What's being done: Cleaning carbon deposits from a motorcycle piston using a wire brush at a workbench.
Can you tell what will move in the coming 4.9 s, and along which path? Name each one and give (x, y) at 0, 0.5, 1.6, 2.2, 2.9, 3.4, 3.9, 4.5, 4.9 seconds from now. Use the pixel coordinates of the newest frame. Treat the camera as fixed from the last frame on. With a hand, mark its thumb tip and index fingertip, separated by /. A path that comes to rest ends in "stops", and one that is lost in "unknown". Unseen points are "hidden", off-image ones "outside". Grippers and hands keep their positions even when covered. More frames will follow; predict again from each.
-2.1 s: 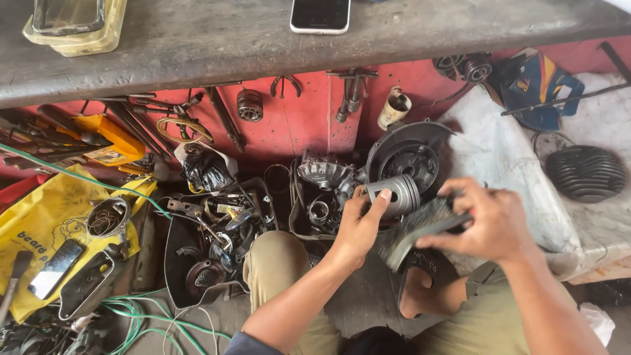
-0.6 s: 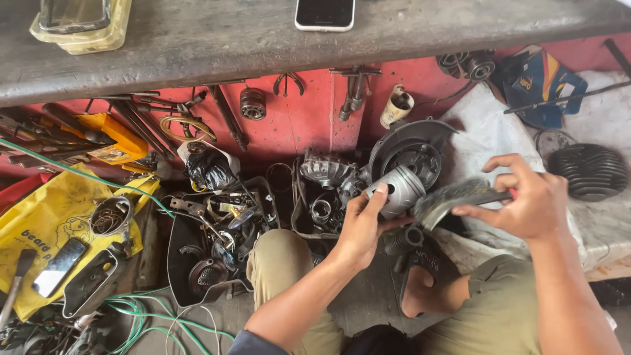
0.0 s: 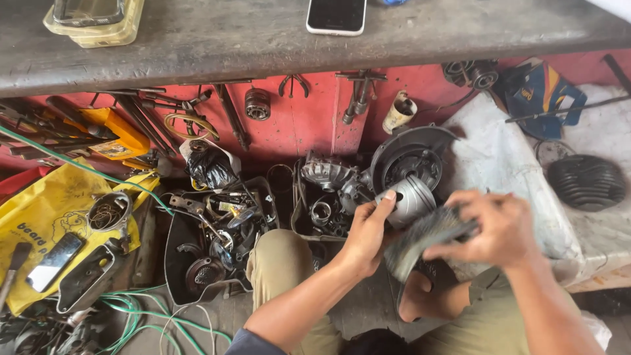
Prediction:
silver motorcycle piston: (408, 201) (401, 194) (393, 186) (393, 188) (392, 185) (398, 193) (408, 203) stops
wire brush with red handle: (432, 236) (466, 206) (574, 287) hidden hidden (569, 266) (473, 218) (474, 215) (449, 239)
left hand: (393, 192)/(405, 210) (386, 188)/(404, 204) (375, 178)/(386, 202) (378, 178)/(394, 197) (376, 176)/(393, 195) (384, 180)/(394, 203) (395, 192)/(370, 218) (401, 200)/(395, 225) (401, 202)/(390, 230)
right hand: (430, 250)/(462, 206) (460, 221)/(491, 181) outside/(601, 254) outside/(624, 271) (629, 336)/(609, 324) (617, 259)/(612, 262) (471, 232)/(501, 193) (469, 227)/(504, 197) (442, 259)/(474, 214)

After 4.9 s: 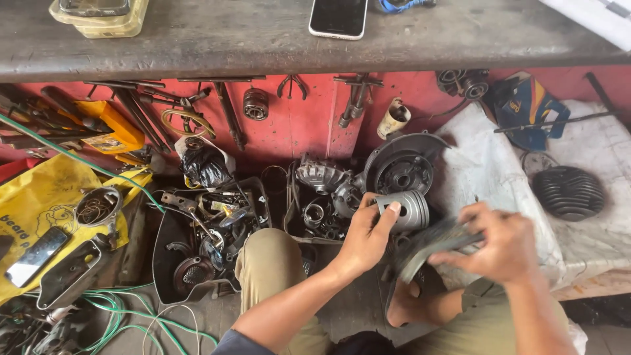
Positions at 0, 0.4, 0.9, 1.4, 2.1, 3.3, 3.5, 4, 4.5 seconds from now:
silver motorcycle piston: (403, 211) (405, 211) (407, 210) (408, 214) (424, 220) (415, 227) (416, 231) (403, 223) (399, 224)
wire brush with red handle: (440, 244) (439, 246) (459, 229) (435, 253) (469, 236) (458, 247) (461, 245) (454, 233) (437, 247)
left hand: (395, 205)/(384, 232) (400, 209)/(395, 234) (402, 210)/(395, 237) (401, 209)/(389, 239) (427, 240)/(429, 226) (413, 249)/(403, 251) (414, 252)/(411, 250) (402, 245)/(398, 239) (396, 245)/(393, 243)
right hand: (432, 263)/(465, 220) (425, 267)/(463, 225) (458, 244)/(493, 213) (421, 270)/(458, 237) (475, 245)/(482, 227) (459, 261)/(479, 240) (466, 256)/(476, 244) (457, 239)/(476, 232) (441, 254)/(457, 246)

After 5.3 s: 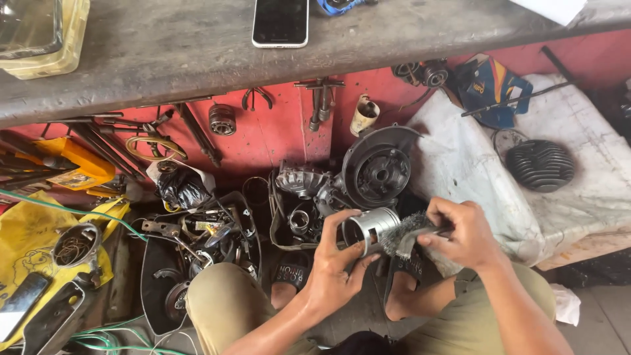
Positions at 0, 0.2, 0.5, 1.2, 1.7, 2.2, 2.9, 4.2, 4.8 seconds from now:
right hand: (419, 239)/(440, 231) (425, 234)/(442, 228) (423, 235)/(441, 231) (415, 248)/(441, 238) (425, 235)/(455, 228) (416, 244)/(443, 237) (423, 235)/(457, 230) (425, 235)/(446, 233) (428, 238)/(453, 234)

